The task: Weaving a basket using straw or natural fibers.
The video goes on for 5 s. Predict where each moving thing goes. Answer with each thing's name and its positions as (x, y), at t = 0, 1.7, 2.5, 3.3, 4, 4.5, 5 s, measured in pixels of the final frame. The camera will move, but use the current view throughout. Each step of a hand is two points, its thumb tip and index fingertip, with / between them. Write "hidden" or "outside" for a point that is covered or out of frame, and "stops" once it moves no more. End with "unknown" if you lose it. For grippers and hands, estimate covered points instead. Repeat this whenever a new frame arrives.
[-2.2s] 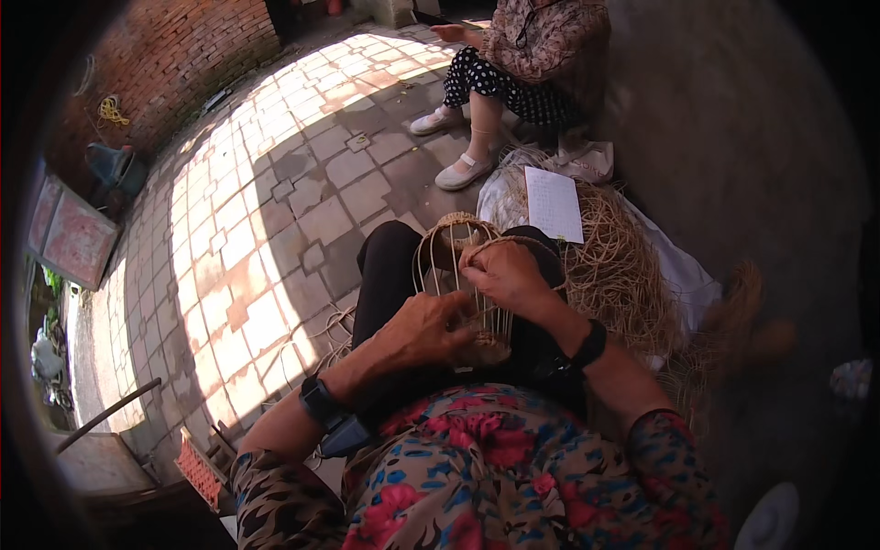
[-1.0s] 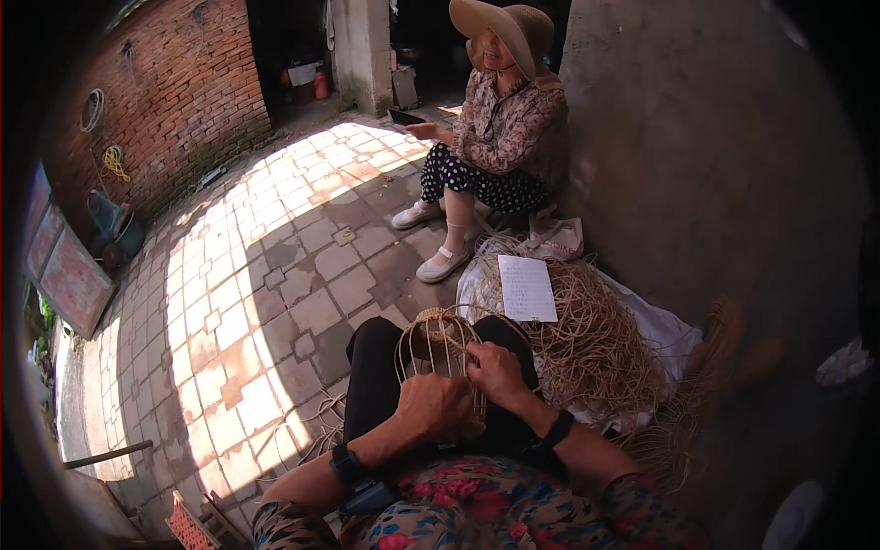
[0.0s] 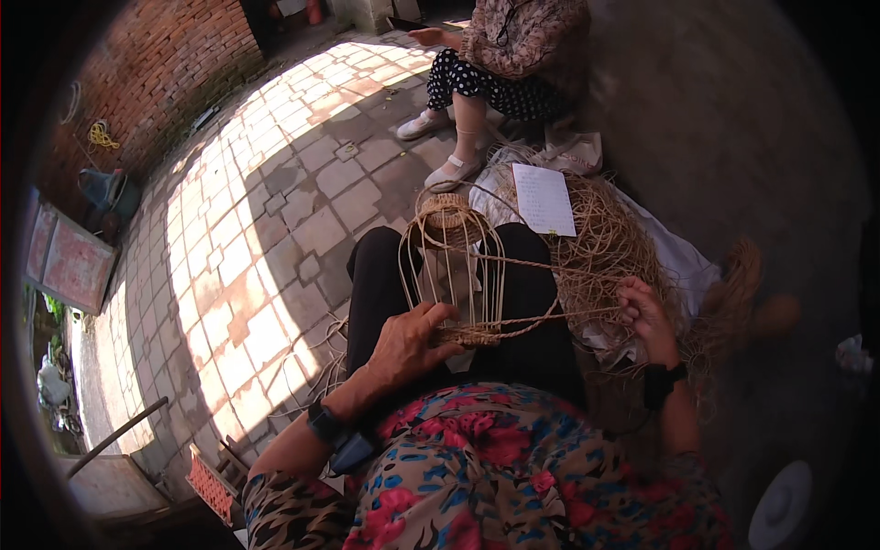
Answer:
twisted straw weaving cord: (564, 272) (499, 291) (506, 313) (510, 303) (490, 232) (510, 274) (473, 252)
left hand: (459, 352)/(452, 317) (463, 320)/(473, 303) (477, 317)/(477, 299) (453, 306)/(451, 299) (464, 315)/(460, 310) (486, 311)/(479, 305) (491, 311)/(482, 297)
right hand: (621, 289)/(615, 279) (532, 297)/(537, 275) (513, 331)/(507, 316) (528, 287)/(520, 296) (457, 273)/(458, 258) (525, 282)/(521, 281) (480, 268)/(480, 263)

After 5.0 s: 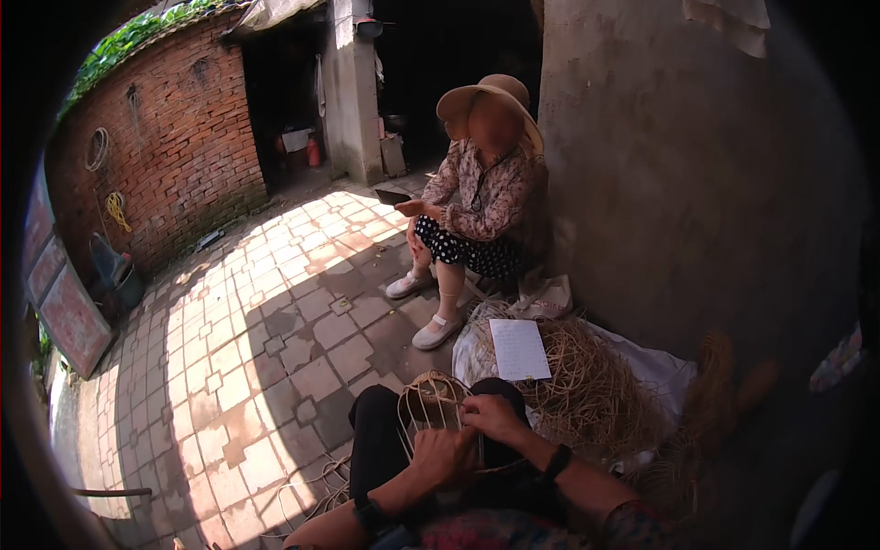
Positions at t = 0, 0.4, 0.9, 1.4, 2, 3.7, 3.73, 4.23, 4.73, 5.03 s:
twisted straw weaving cord: (457, 403) (451, 405) (548, 393) (456, 401) (508, 387) (485, 443) (487, 447) (497, 424) (466, 400) (469, 371)
left hand: (474, 449)/(466, 439) (475, 466)/(453, 444) (462, 469)/(443, 458) (456, 452)/(446, 453) (451, 452)/(444, 454) (440, 473)/(437, 458) (436, 468)/(433, 453) (462, 453)/(454, 451) (462, 454)/(454, 445) (453, 463)/(441, 450)
right hand: (463, 415)/(464, 411) (456, 406)/(455, 400) (619, 388)/(607, 378) (467, 415)/(474, 396) (541, 383)/(550, 364) (494, 435)/(490, 442) (497, 438)/(494, 446) (502, 419)/(501, 418) (458, 419)/(456, 415) (451, 414)/(448, 396)

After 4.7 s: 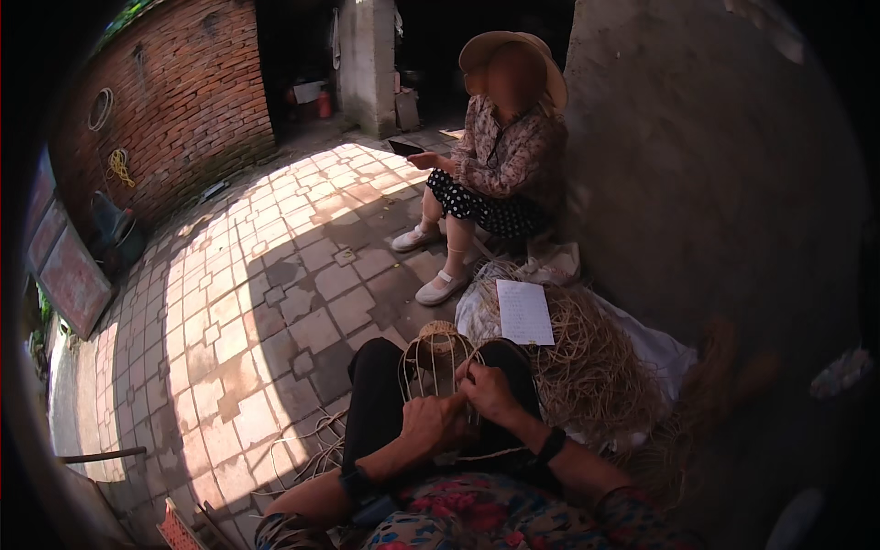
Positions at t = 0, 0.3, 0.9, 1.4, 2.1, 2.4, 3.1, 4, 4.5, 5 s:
twisted straw weaving cord: (469, 360) (475, 330) (500, 380) (470, 350) (458, 385) (558, 402) (531, 389) (515, 419) (483, 361) (480, 350)
left hand: (462, 417)/(454, 407) (452, 426)/(440, 412) (460, 429)/(457, 414) (473, 421)/(463, 412) (458, 439)/(438, 419) (458, 438)/(442, 422) (452, 424)/(445, 424) (447, 426)/(445, 418) (463, 417)/(455, 413) (458, 418)/(453, 407)
right hand: (459, 380)/(457, 376) (453, 374)/(451, 355) (523, 393)/(514, 402) (471, 364)/(471, 359) (485, 401)/(468, 379) (613, 376)/(607, 362) (634, 395)/(640, 397) (559, 396)/(560, 400) (465, 377)/(461, 376) (459, 378)/(458, 365)

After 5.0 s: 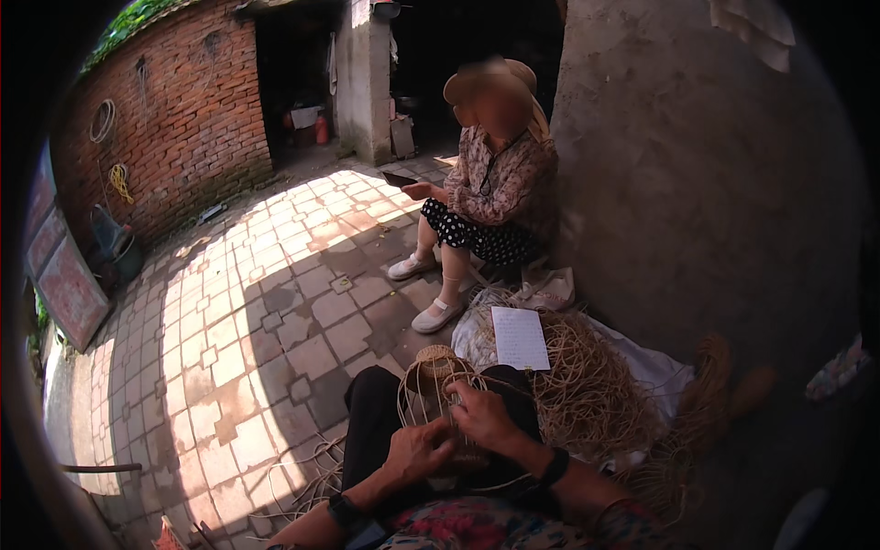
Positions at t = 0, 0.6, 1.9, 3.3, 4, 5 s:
twisted straw weaving cord: (474, 377) (491, 397) (493, 386) stops
left hand: (453, 443)/(448, 432) (450, 451)/(445, 444) (381, 417)/(376, 417) stops
right hand: (454, 405)/(452, 392) (504, 404)/(496, 411) (505, 393)/(501, 398) stops

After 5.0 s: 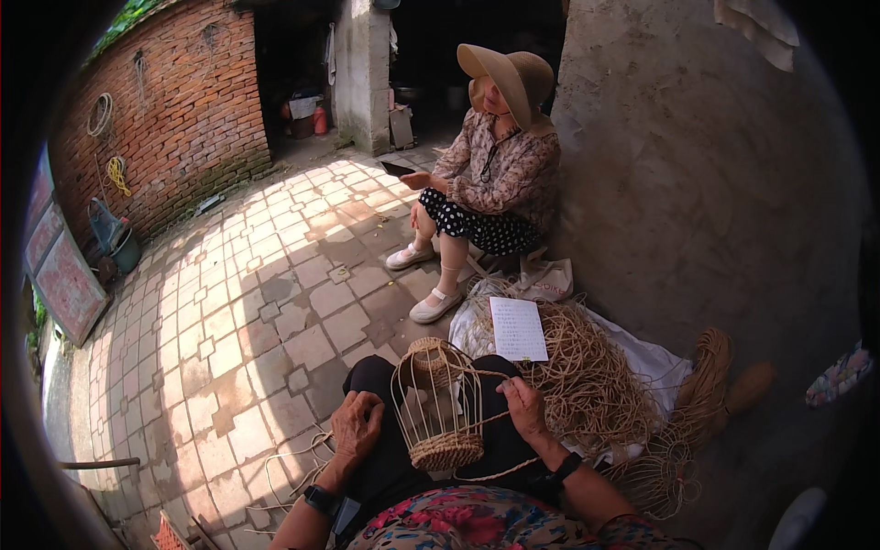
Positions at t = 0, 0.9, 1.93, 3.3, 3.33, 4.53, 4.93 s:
partly woven straw basket: (437, 406) (437, 406) (438, 400) (435, 398) (435, 399) (432, 387) (433, 387)
twisted straw weaving cord: (494, 374) (495, 375) (493, 368) (469, 361) (463, 364) (508, 367) (501, 344)
right hand: (506, 383)/(502, 389) (506, 382)/(502, 388) (507, 378)/(503, 385) (482, 370)/(484, 357) (480, 373)/(483, 365) (544, 358)/(552, 358) (511, 370)/(520, 371)

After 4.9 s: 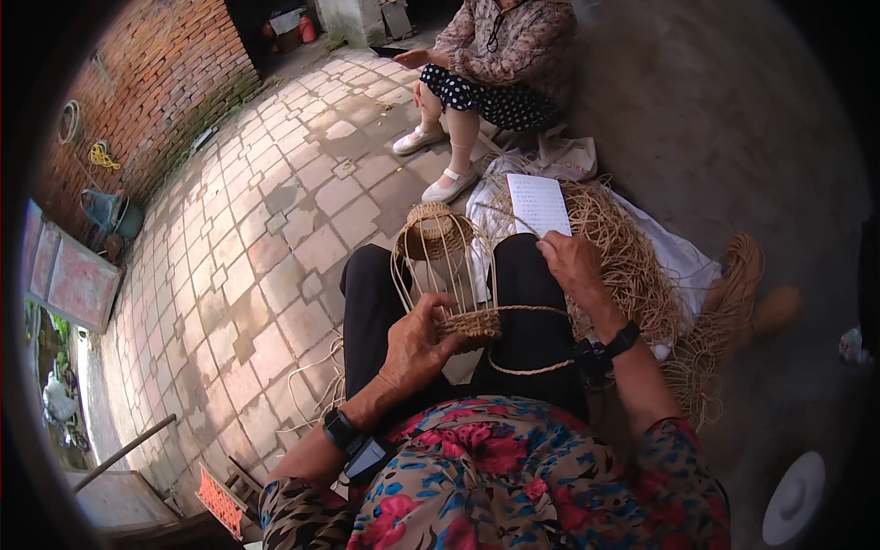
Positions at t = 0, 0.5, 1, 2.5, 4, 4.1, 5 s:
partly woven straw basket: (445, 275) (447, 281) (447, 285) (451, 301) (447, 289) stops
twisted straw weaving cord: (520, 223) (502, 322) (501, 303) (463, 258) (499, 314) (508, 315) (487, 262)
left hand: (463, 338)/(446, 304) (458, 342)/(443, 308) (457, 326)/(445, 324) (437, 305)/(438, 299) (432, 302)/(430, 297) (434, 302)/(432, 297) (439, 312)/(437, 306)
right hand: (532, 252)/(542, 254) (524, 319)/(514, 333) (517, 289)/(506, 292) (476, 267)/(480, 254) (530, 309)/(514, 291) (545, 318)/(528, 300) (500, 266)/(511, 250)

